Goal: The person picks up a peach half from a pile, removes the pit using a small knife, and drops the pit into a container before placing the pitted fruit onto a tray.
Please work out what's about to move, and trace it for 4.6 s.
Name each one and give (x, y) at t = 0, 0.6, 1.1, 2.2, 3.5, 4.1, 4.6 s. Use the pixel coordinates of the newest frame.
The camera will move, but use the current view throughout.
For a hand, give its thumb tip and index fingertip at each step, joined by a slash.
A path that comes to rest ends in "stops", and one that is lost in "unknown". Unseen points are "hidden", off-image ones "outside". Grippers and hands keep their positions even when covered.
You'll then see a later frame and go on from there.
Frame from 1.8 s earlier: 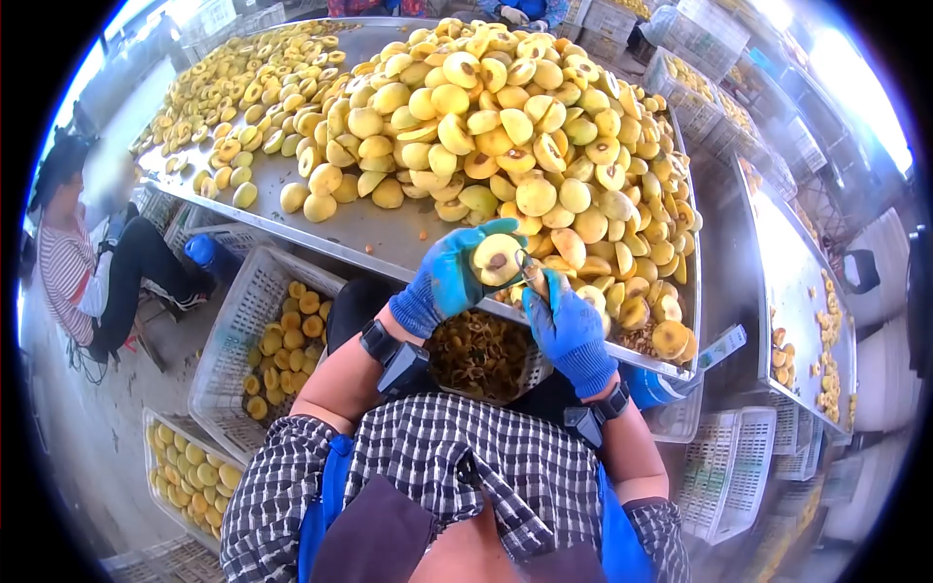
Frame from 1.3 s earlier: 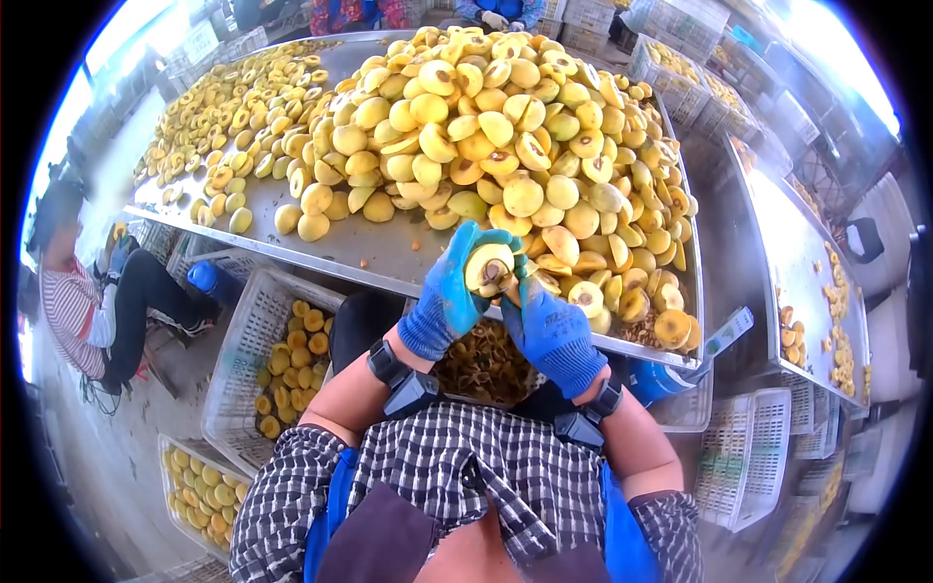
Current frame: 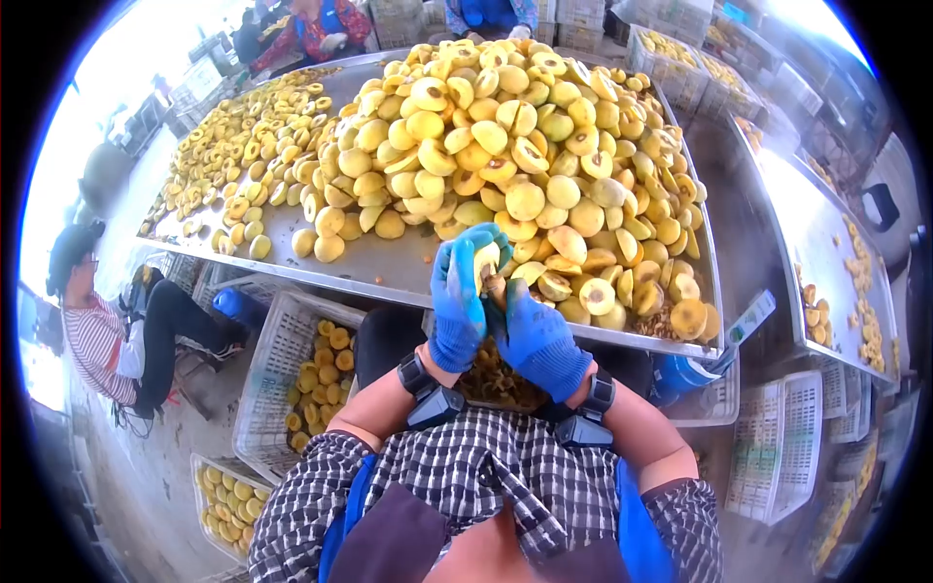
small pitting knife: (496, 290) (500, 285) (496, 287) (490, 293) (494, 310) (475, 348) (510, 374)
yellow peach half: (485, 264) (485, 262) (480, 270) (487, 272) (496, 288) (449, 314) hidden
left hand: (481, 253)/(486, 235) (465, 242)/(486, 232) (463, 254)/(486, 246) (469, 242)/(486, 251) (487, 247)/(508, 274) (428, 280)/(455, 292) (386, 269)/(380, 258)
right hand: (491, 315)/(513, 296) (491, 315)/(503, 286) (488, 313)/(502, 295) (492, 318)/(502, 307) (491, 329)/(487, 326) (473, 370)/(484, 352) (518, 392)/(517, 362)

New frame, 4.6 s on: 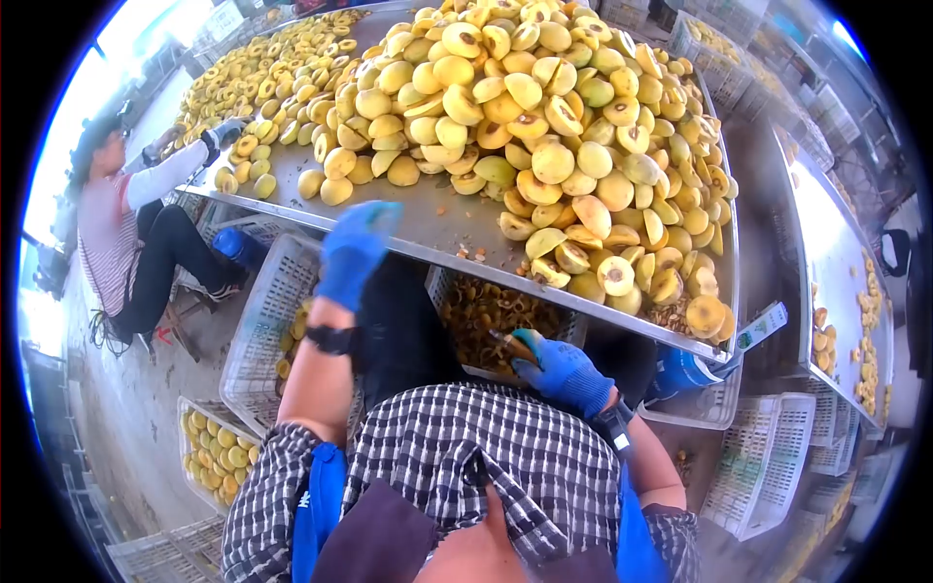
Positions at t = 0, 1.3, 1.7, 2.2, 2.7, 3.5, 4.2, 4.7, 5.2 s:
small pitting knife: (515, 345) (499, 238) (516, 260) (507, 277) (498, 304) (547, 334) (538, 288) (534, 262) (528, 277)
yellow peach half: hidden (486, 204) (494, 224) (509, 254) (478, 244) hidden hidden hidden hidden
left hand: (394, 217)/(388, 205) (475, 197)/(492, 176) (493, 208)/(504, 196) (496, 208)/(515, 227) (451, 207)/(479, 212) (518, 259)/(508, 228) (499, 223)/(515, 198) (493, 223)/(514, 201) (502, 224)/(524, 225)
right hand: (520, 367)/(523, 334) (493, 273)/(513, 247) (505, 284)/(515, 260) (502, 297)/(493, 298) (493, 325)/(506, 307) (543, 356)/(548, 326) (528, 296)/(542, 282) (515, 291)/(541, 271) (515, 301)/(536, 272)

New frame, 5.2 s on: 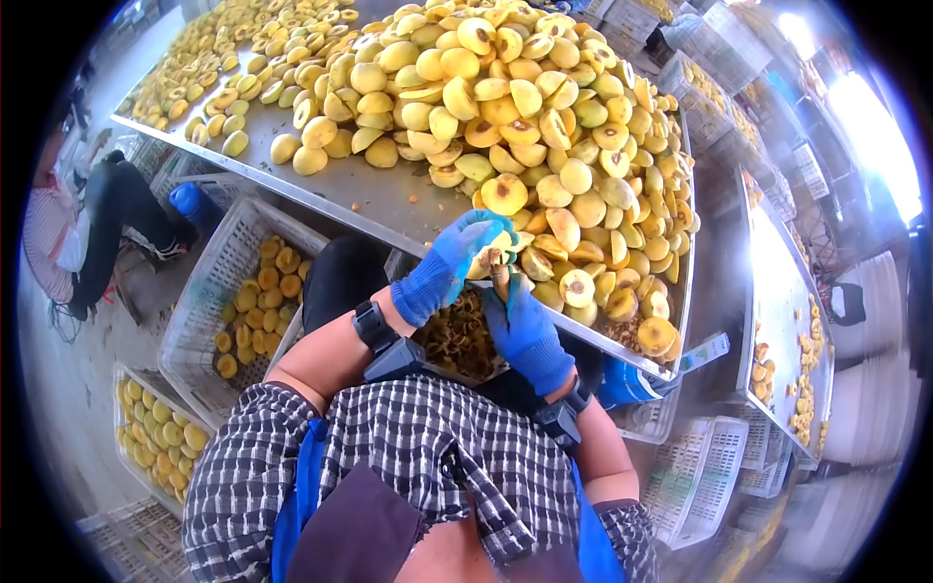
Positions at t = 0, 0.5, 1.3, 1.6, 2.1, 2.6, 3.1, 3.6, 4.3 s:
small pitting knife: (501, 278) (509, 267) (492, 292) (480, 283) (482, 292) (472, 313) (473, 339) (500, 338) (484, 249)
yellow peach half: (491, 254) (499, 244) (477, 269) (476, 260) (479, 274) (447, 264) hidden hidden hidden
yellow peach half: (503, 194) (503, 194) (503, 194) (503, 194) (503, 194) (503, 194) (503, 194) (477, 213) (464, 222)
left hand: (488, 223)/(507, 227) (486, 222)/(507, 203) (479, 247)/(494, 238) (469, 224)/(489, 228) (477, 247)/(493, 249) (441, 242)/(456, 235) (429, 193)/(447, 171) (470, 217)/(478, 190) (464, 210)/(479, 190)
right hand: (487, 299)/(509, 274) (496, 292)/(512, 283) (490, 312)/(505, 295) (472, 309)/(486, 285) (479, 303)/(471, 311) (466, 328)/(457, 323) (475, 367)/(479, 345) (497, 354)/(496, 341) (476, 270)/(497, 256)

